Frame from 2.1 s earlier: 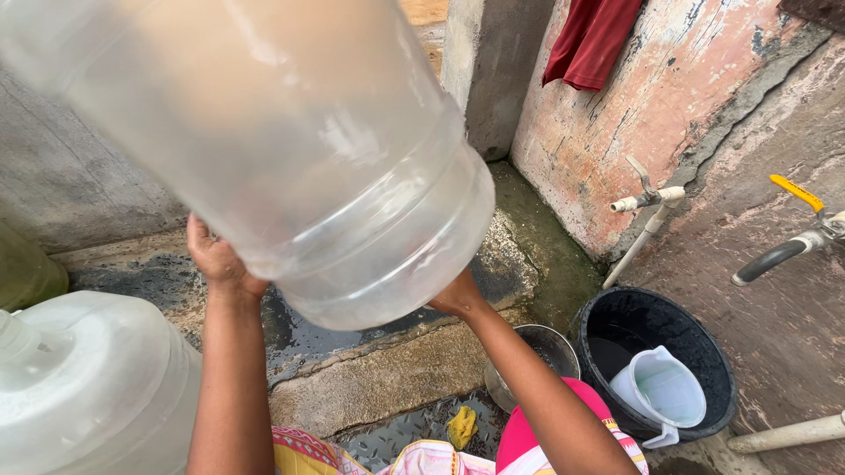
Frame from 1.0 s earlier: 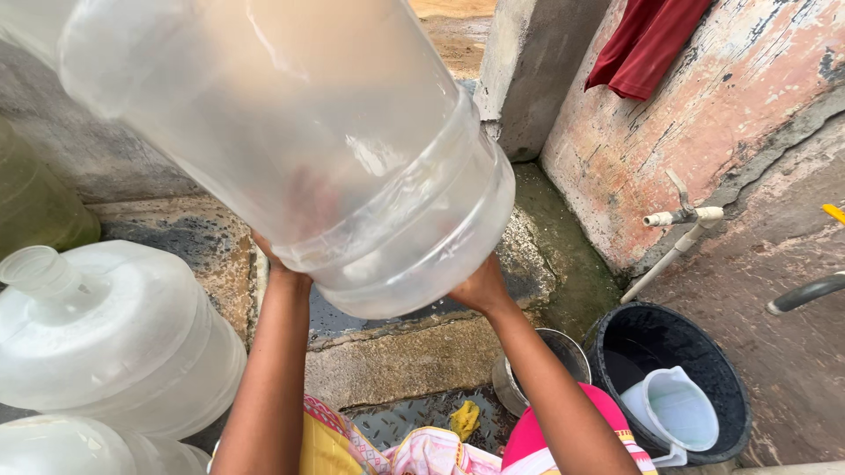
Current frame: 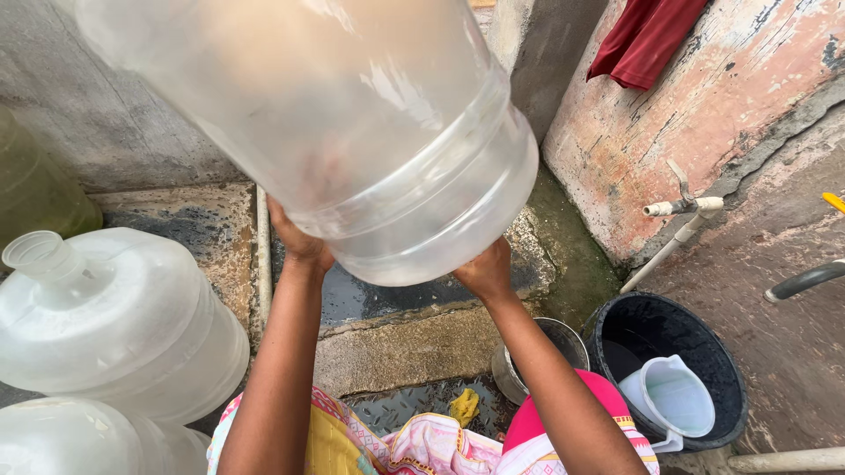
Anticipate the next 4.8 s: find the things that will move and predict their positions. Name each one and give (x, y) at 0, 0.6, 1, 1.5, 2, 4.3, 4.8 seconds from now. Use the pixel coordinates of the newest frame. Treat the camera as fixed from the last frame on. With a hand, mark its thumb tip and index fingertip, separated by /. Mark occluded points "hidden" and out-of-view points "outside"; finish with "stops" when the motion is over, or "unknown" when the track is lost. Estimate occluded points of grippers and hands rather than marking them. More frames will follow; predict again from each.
clear water jug with blue lettering: (337, 119) (481, 137) (411, 115) (489, 103) (361, 94) hidden hidden
frosted plastic water jug: (121, 323) (121, 323) (121, 323) (121, 323) hidden (109, 328) (177, 292)
left hand: (272, 178)/(312, 147) (294, 184)/(341, 154) (293, 191)/(337, 152) (420, 229)/(449, 234) (458, 199)/(464, 194) (101, 258)/(57, 231) (203, 238)/(174, 235)
right hand: (437, 244)/(457, 212) (440, 249)/(455, 216) (429, 242)/(450, 206) (434, 231)/(444, 212) (459, 198)/(501, 148) unknown

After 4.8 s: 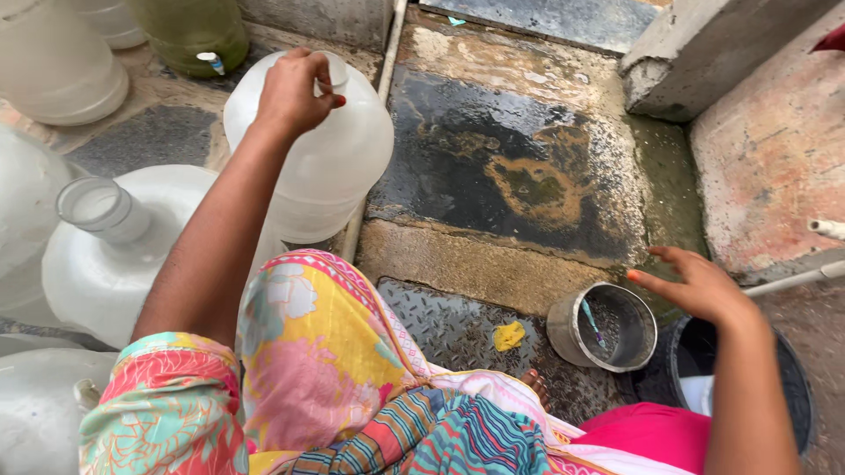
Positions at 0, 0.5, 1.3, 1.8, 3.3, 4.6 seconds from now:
frosted plastic water jug: (312, 142) (517, 195) (596, 214) (590, 205) (610, 227) (620, 250)
handful of dark gravel: hidden hidden hidden hidden (617, 338) (722, 293)
left hand: (340, 101)/(317, 87) (465, 103)/(446, 88) (552, 211)/(527, 193) (554, 207)/(534, 190) (576, 227)/(573, 177) (654, 310)/(684, 268)
right hand: (638, 280)/(658, 253) (606, 321)/(607, 317) (589, 316)/(628, 327) (548, 317)/(551, 316) (639, 338)/(638, 330) (778, 293)/(750, 283)

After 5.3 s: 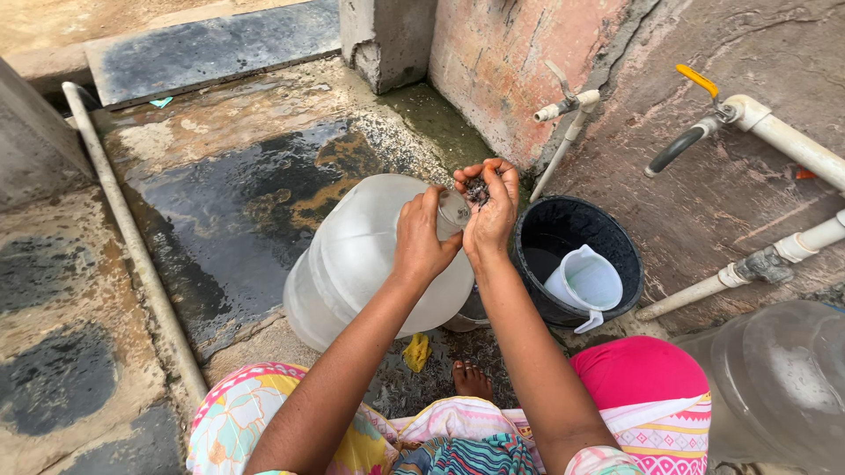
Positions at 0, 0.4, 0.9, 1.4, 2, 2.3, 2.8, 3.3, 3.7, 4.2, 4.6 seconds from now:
frosted plastic water jug: (370, 261) (365, 265) (350, 263) (316, 247) (324, 241) (321, 245) (343, 255) (370, 257) (376, 264) (368, 266) (370, 269)
handful of dark gravel: (477, 191) (454, 204) hidden hidden hidden hidden hidden hidden hidden hidden hidden
handful of dark gravel: hidden hidden hidden hidden hidden hidden (474, 281) (505, 248) (502, 189) (481, 197) (474, 205)
left hand: (457, 233)/(442, 189) (452, 232)/(431, 189) (403, 235)/(378, 192) (329, 221)/(297, 191) (328, 223)/(296, 195) (333, 220)/(301, 191) (378, 229)/(349, 196) (430, 231)/(405, 195) (459, 237)/(438, 196) (465, 240)/(445, 199) (464, 242)/(444, 200)
right hand: (493, 170)/(488, 168) (491, 153)/(452, 165) (514, 190)/(493, 204) (436, 299)/(452, 278) (434, 320)/(441, 298) (432, 307)/(434, 302) (488, 265)/(480, 264) (516, 233)/(515, 230) (525, 164)/(516, 160) (497, 175)/(490, 162) (507, 175)/(473, 175)

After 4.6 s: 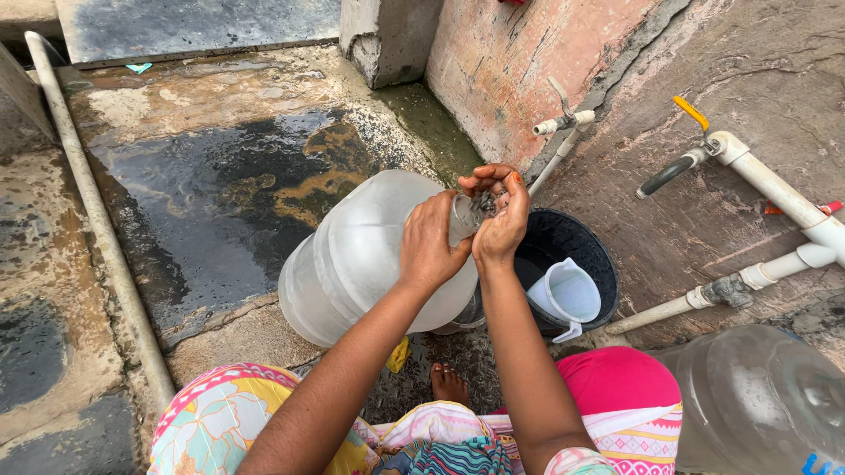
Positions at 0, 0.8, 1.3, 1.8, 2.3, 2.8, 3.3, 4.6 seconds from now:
frosted plastic water jug: (374, 257) (365, 251) (363, 253) (357, 255) (355, 255) (354, 254) (348, 249) (331, 290)
purple and teal toothbrush: hidden hidden hidden hidden hidden hidden (439, 278) (350, 228)
left hand: (469, 239)/(454, 196) (441, 230)/(414, 188) (434, 234)/(414, 194) (425, 235)/(409, 194) (427, 237)/(407, 191) (421, 235)/(401, 192) (393, 234)/(366, 195) (365, 263)/(348, 219)
right hand: (520, 177)/(487, 173) (433, 287)/(448, 274) (421, 255)/(420, 243) (420, 246)/(419, 239) (424, 239)/(426, 232) (479, 197)/(492, 203) (427, 277)/(441, 263) (348, 208)/(352, 200)

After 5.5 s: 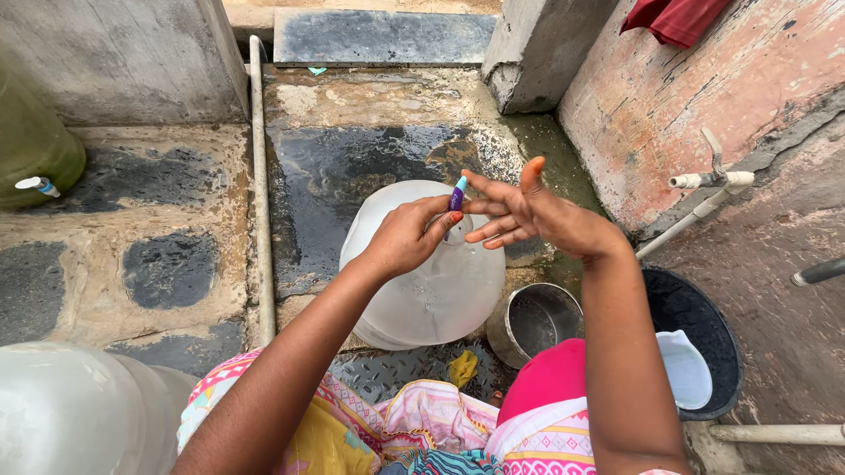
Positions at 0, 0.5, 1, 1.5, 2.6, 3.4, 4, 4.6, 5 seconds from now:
purple and teal toothbrush: (456, 205) (448, 198) (455, 201) (512, 184) (517, 189) (454, 220) (474, 212) (487, 207) (466, 224)
left hand: (459, 217)/(460, 206) (453, 210)/(457, 206) (458, 222)/(455, 196) (455, 250)/(454, 207) (457, 258)/(461, 211) (462, 257)/(463, 207) stops
right hand: (543, 166)/(467, 179) (509, 179)/(510, 182) (458, 185)/(457, 188) (556, 145)/(534, 160) (572, 143)/(550, 156) (462, 178)/(471, 195) (490, 171)/(483, 184) (508, 164)/(500, 182) (470, 182)/(469, 193)

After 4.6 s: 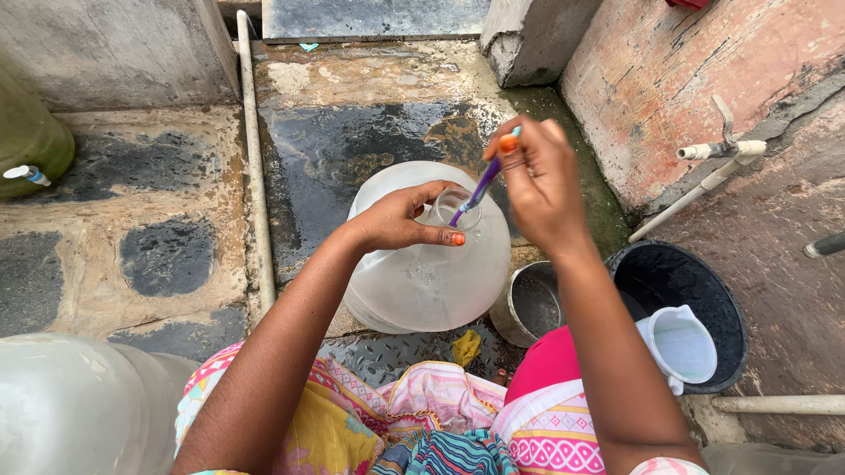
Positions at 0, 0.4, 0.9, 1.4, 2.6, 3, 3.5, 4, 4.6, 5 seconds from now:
purple and teal toothbrush: (482, 186) (461, 206) (462, 208) (459, 210) (450, 210) (490, 184) stops
left hand: (458, 245)/(464, 195) (459, 246)/(464, 193) (460, 244)/(466, 191) (467, 245)/(457, 182) (456, 252)/(459, 178) (458, 256)/(464, 202) (455, 255)/(461, 205) stops
right hand: (503, 139)/(495, 159) (463, 160)/(463, 173) (465, 164)/(466, 177) (459, 167)/(465, 177) (461, 178)/(460, 185) (525, 145)/(511, 156) (536, 138)/(517, 147) stops

